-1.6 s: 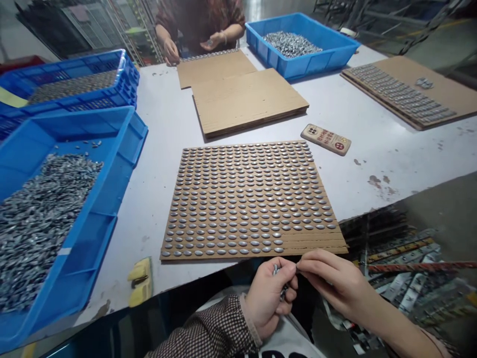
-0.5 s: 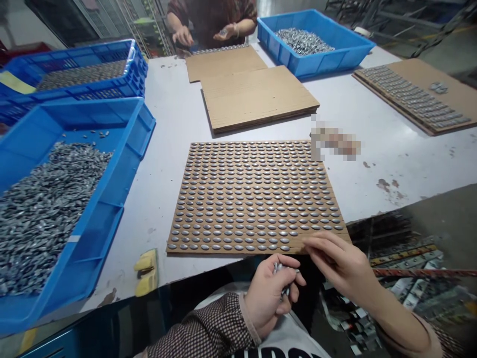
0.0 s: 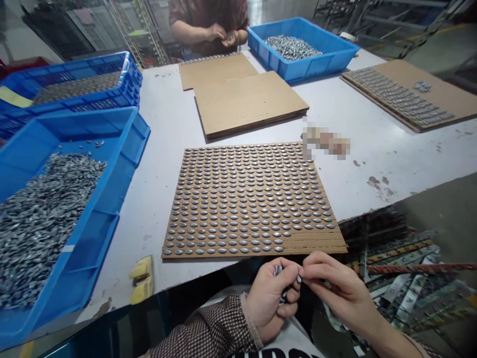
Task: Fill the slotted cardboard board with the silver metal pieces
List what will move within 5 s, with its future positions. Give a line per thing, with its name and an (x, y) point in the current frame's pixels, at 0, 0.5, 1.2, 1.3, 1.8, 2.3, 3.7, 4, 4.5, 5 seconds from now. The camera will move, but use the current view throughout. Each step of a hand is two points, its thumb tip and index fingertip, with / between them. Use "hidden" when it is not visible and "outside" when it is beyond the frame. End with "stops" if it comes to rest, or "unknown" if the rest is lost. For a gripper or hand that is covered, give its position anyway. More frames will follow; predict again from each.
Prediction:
handful of silver metal pieces: (282, 285) (292, 284) (294, 294) (295, 298) (289, 297) (283, 284) (297, 293) (297, 295) (297, 293) (287, 279)
oval silver metal piece: (300, 278) (295, 262) (297, 234) stops
oval silver metal piece: hidden hidden hidden hidden hidden (298, 270) (317, 240) (309, 232) stops
left hand: (297, 264)/(296, 273) (292, 252)/(302, 271) (301, 270)/(300, 273) (305, 271)/(302, 278) (301, 277)/(302, 270) (297, 268)/(295, 265) (300, 276)/(304, 269) (310, 280)/(309, 277) (306, 274)/(305, 274) (309, 271)/(301, 268)
right hand: (310, 280)/(300, 278) (307, 274)/(295, 263) (303, 238)/(297, 238) (302, 236)/(296, 236) (303, 237)/(295, 236) (310, 251)/(303, 243) (328, 248)/(317, 243) (322, 241)/(307, 236) (319, 240)/(308, 235) (321, 269)/(312, 263)

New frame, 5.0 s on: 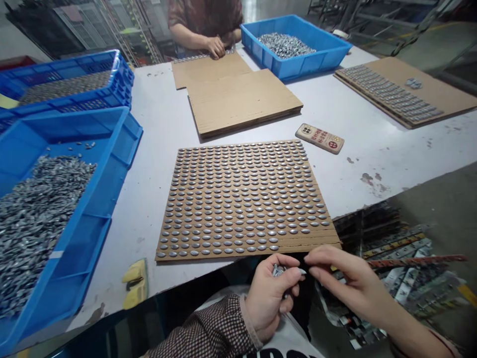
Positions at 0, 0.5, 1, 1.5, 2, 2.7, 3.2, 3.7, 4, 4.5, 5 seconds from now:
handful of silver metal pieces: (282, 278) (286, 272) (296, 295) (295, 287) (301, 294) (288, 296) (291, 293) (290, 289) (283, 283) (275, 277) (279, 291)
oval silver metal piece: (303, 271) (308, 275) (316, 233) stops
oval silver metal piece: hidden hidden hidden hidden hidden hidden hidden (301, 273) (302, 274) (295, 269) (292, 248)
left hand: (303, 270)/(296, 267) (310, 265)/(302, 267) (302, 274)/(308, 271) (286, 246)/(312, 264) (291, 248)/(321, 266) (293, 270)/(302, 275) (304, 278)/(309, 273) (301, 272)/(301, 267) (301, 268)/(299, 269) (294, 268)/(292, 267) (285, 272)/(286, 264)
right hand: (315, 267)/(307, 262) (318, 278)/(313, 280) (327, 238)/(317, 234) (325, 238)/(313, 232) (305, 274)/(300, 279) (336, 236)/(324, 231) (339, 233)/(326, 230) (350, 240)/(341, 233) (316, 279)/(305, 273) (304, 275)/(294, 273) (304, 255)/(293, 252)

